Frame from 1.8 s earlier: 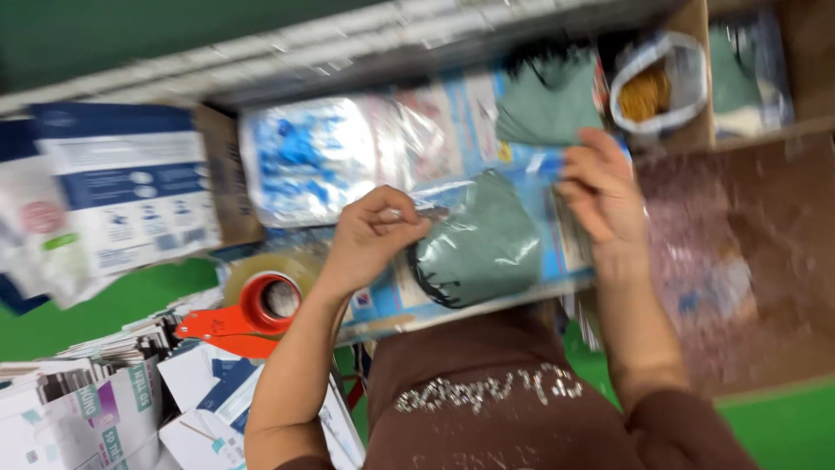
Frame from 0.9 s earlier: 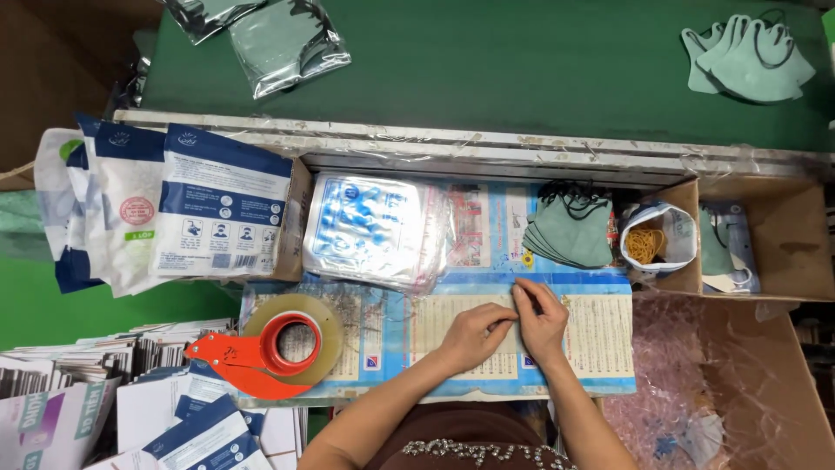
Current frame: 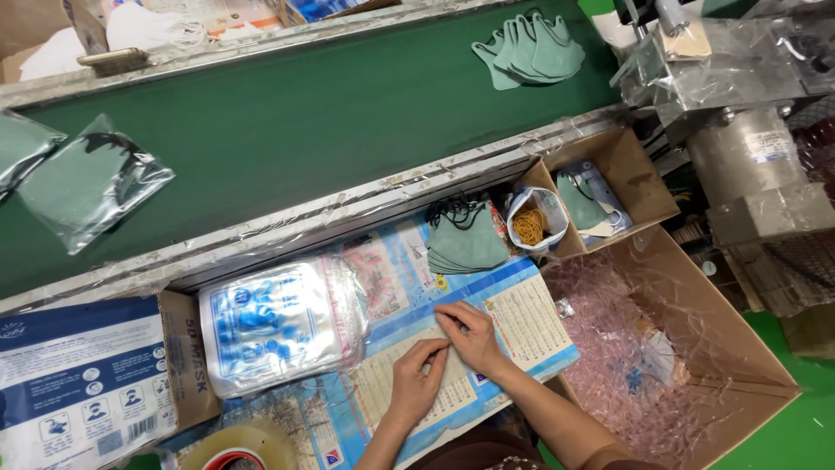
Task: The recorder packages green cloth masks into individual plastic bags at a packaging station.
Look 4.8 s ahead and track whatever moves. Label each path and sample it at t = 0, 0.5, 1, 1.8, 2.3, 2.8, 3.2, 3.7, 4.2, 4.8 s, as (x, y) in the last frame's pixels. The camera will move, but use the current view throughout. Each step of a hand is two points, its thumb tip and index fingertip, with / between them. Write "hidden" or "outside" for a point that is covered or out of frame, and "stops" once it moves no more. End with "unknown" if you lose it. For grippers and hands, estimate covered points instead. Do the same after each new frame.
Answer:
stack of green masks: (531, 52) (531, 52) (447, 72) (425, 347) (428, 355) (434, 353) (436, 384) (438, 371) (463, 428) (343, 312)
left hand: (444, 353)/(446, 341) (443, 349)/(445, 340) (443, 349)/(444, 343) (407, 373)/(391, 348) (415, 400)/(399, 348) (412, 392)/(422, 373) (425, 399)/(413, 355) (426, 419)/(428, 387) (434, 429)/(450, 388) (308, 333)/(300, 327)
right hand: (440, 316)/(437, 307) (411, 283)/(410, 251) (420, 109)/(427, 69) (457, 370)/(438, 299) (451, 384)/(434, 341) (451, 392)/(442, 351) (443, 380)/(432, 343) (453, 396)/(442, 343) (457, 412)/(424, 381) (350, 334)/(349, 319)

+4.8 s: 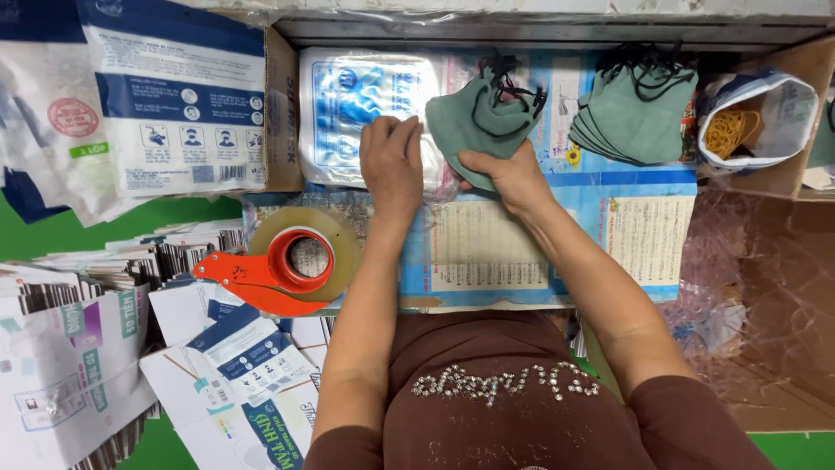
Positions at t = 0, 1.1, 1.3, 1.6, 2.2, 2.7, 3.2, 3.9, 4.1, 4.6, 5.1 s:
stack of green masks: (480, 127) (471, 248) (475, 216) (473, 220) (489, 268) (563, 263) (520, 273) (528, 284) (540, 296) (523, 320) (444, 108)
clear plastic bag: (369, 120) (460, 255) (468, 227) (473, 223) (497, 262) (568, 255) (520, 259) (529, 270) (544, 283) (526, 317) (442, 110)
left hand: (422, 129)/(416, 117) (473, 263)/(468, 240) (484, 256)/(485, 208) (478, 231)/(484, 202) (491, 246)/(509, 209) (523, 236)/(517, 217) (514, 249)/(516, 175) (508, 231)/(526, 217) (520, 247)/(541, 233) (454, 262)/(466, 267) (391, 126)/(373, 114)
right hand: (463, 154)/(467, 136) (463, 261)/(457, 240) (486, 261)/(489, 232) (509, 264)/(507, 246) (530, 285)/(528, 250) (661, 260)/(691, 252) (530, 203)/(541, 168) (638, 292)/(646, 295) (588, 281)/(593, 247) (589, 290)/(582, 282) (622, 196)/(625, 187)

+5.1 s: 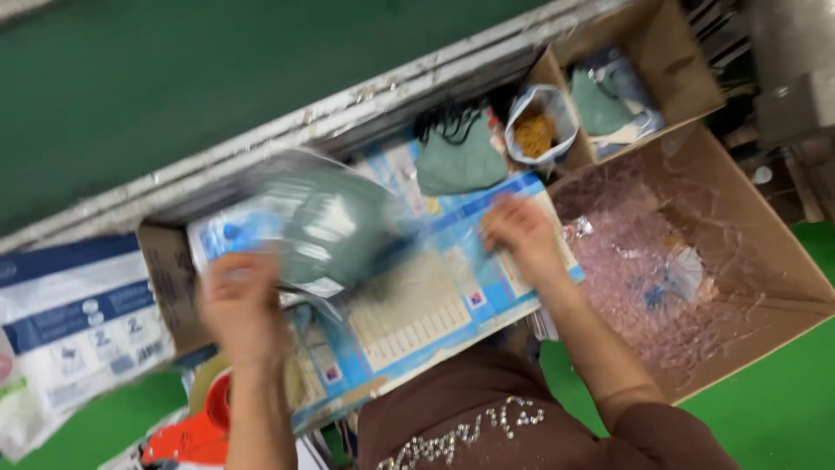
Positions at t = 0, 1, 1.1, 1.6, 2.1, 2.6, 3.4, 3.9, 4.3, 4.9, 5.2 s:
stack of green masks: (326, 228) outside outside hidden hidden hidden hidden hidden hidden hidden hidden
clear plastic bag: (324, 231) outside outside hidden hidden hidden hidden hidden hidden hidden hidden
stack of green masks: outside outside outside (355, 39) (386, 279) (383, 280) (416, 342) (301, 224) (342, 244) (366, 300) (369, 302)
clear plastic bag: hidden hidden hidden hidden hidden hidden hidden (239, 259) (233, 264) (345, 322) (389, 307)
left hand: (278, 267)/(260, 265) (434, 272)/(435, 264) (434, 271)/(434, 263) (415, 271)/(400, 246) (401, 298)/(382, 267) (324, 299)/(387, 297) (400, 340)/(420, 309) (286, 243)/(274, 238) (284, 273)/(280, 266) (362, 337)/(346, 311) (389, 326)/(367, 293)
right hand: (493, 220)/(493, 212) (368, 49)/outside outside (411, 69)/(400, 29) (423, 301)/(406, 225) (432, 309)/(418, 265) (426, 320)/(403, 281) (331, 245)/(328, 224) (359, 266)/(359, 252) (390, 334)/(376, 308) (403, 329)/(397, 305)

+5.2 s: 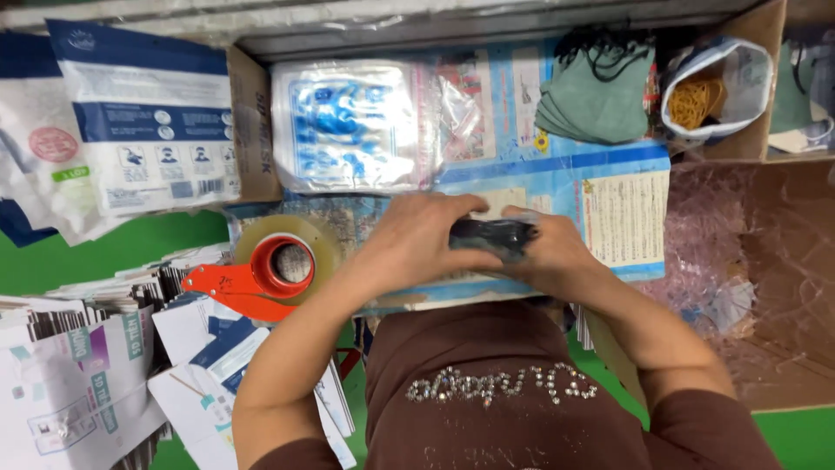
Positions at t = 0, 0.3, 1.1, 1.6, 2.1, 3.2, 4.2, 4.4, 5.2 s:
stack of green masks: (493, 240) (488, 263) (505, 277) (508, 282) (527, 266) (463, 287) outside stops
clear plastic bag: (488, 245) (488, 263) (502, 261) (507, 268) (525, 255) (460, 281) outside stops
left hand: (497, 271)/(479, 224) (498, 259)/(477, 233) (496, 252)/(491, 182) (492, 262)/(492, 191) (519, 229)/(537, 203) (414, 261)/(413, 249) (539, 247)/(544, 240) stops
right hand: (484, 270)/(487, 244) (505, 251)/(499, 241) (526, 210)/(529, 189) (562, 187)/(570, 176) (694, 275)/(704, 271) (563, 234)/(561, 215) (553, 216)/(558, 206) (554, 216)/(559, 206) (547, 215)/(550, 206)

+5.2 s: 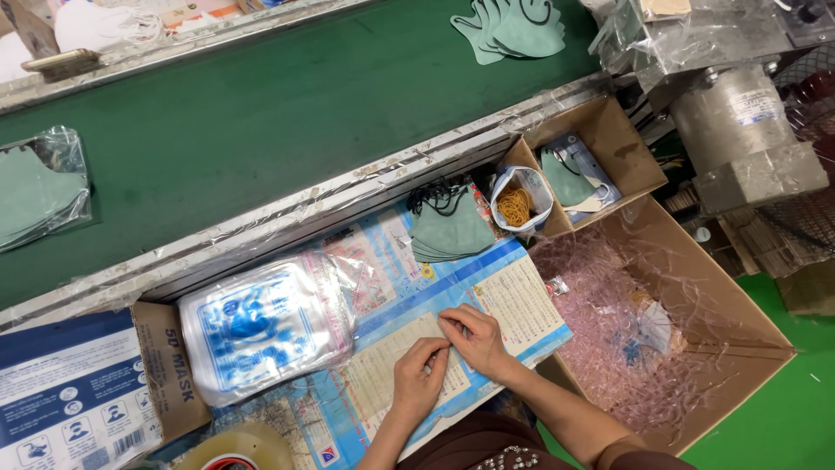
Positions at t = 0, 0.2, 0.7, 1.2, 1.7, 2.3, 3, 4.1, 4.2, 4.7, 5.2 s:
stack of green masks: (511, 29) (511, 29) (511, 29) (415, 54) (371, 114) (395, 354) (396, 377) (372, 285) (334, 284) (340, 306) (347, 357)
clear plastic bag: hidden hidden hidden hidden hidden hidden hidden hidden (238, 336) (232, 342) (305, 401)
left hand: (446, 351)/(447, 342) (445, 351)/(446, 342) (445, 346)/(446, 338) (443, 343)/(444, 337) (424, 335)/(400, 305) (416, 381)/(383, 323) (409, 386)/(389, 347) (301, 342)/(294, 331) (283, 322)/(267, 310) (284, 350)/(282, 343) (316, 379)/(261, 339)
right hand: (443, 322)/(441, 313) (441, 322)/(440, 314) (449, 314)/(449, 305) (366, 111)/(382, 32) (415, 133)/(399, 101) (409, 364)/(396, 322) (419, 373)/(403, 336) (379, 330)/(372, 314) (344, 312)/(339, 303) (349, 337)/(348, 329) (379, 377)/(368, 348)

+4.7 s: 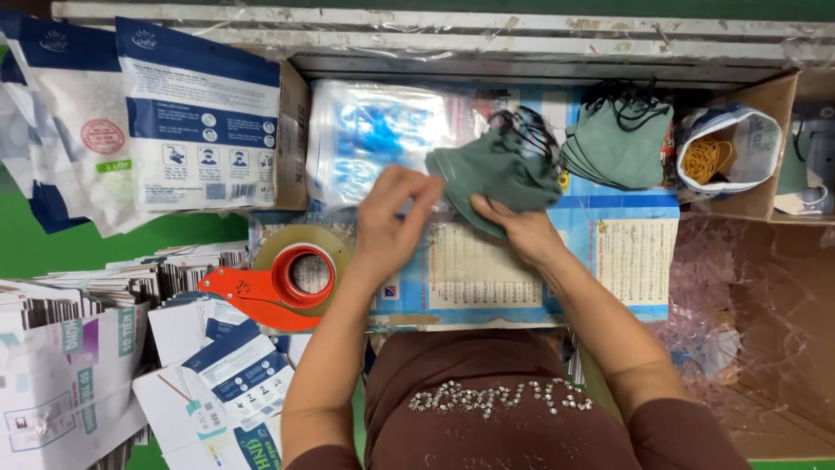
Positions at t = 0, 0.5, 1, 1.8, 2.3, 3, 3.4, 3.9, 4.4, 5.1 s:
stack of green masks: (498, 174) (515, 249) (498, 275) (521, 274) (538, 328) (536, 293) (553, 326) (549, 351) (264, 24) outside
clear plastic bag: (381, 146) (426, 251) (491, 277) (515, 261) (524, 306) (528, 279) (549, 309) (544, 346) (260, 24) outside
stack of green masks: outside outside outside outside outside outside outside outside outside (586, 72)
left hand: (425, 187)/(426, 177) (468, 248)/(439, 174) (505, 311)/(498, 255) (501, 289)/(498, 239) (507, 284)/(506, 223) (507, 257)/(519, 232) (516, 279)/(536, 257) (469, 303)/(480, 302) (330, 153)/(303, 121) (480, 216)/(453, 150)
right hand: (474, 204)/(473, 194) (489, 264)/(494, 231) (475, 295)/(481, 262) (545, 228)/(568, 193) (529, 241)/(536, 219) (758, 336)/(751, 336) (594, 302)/(593, 266) (590, 310)/(583, 299) (602, 14)/outside (627, 90)/(630, 27)

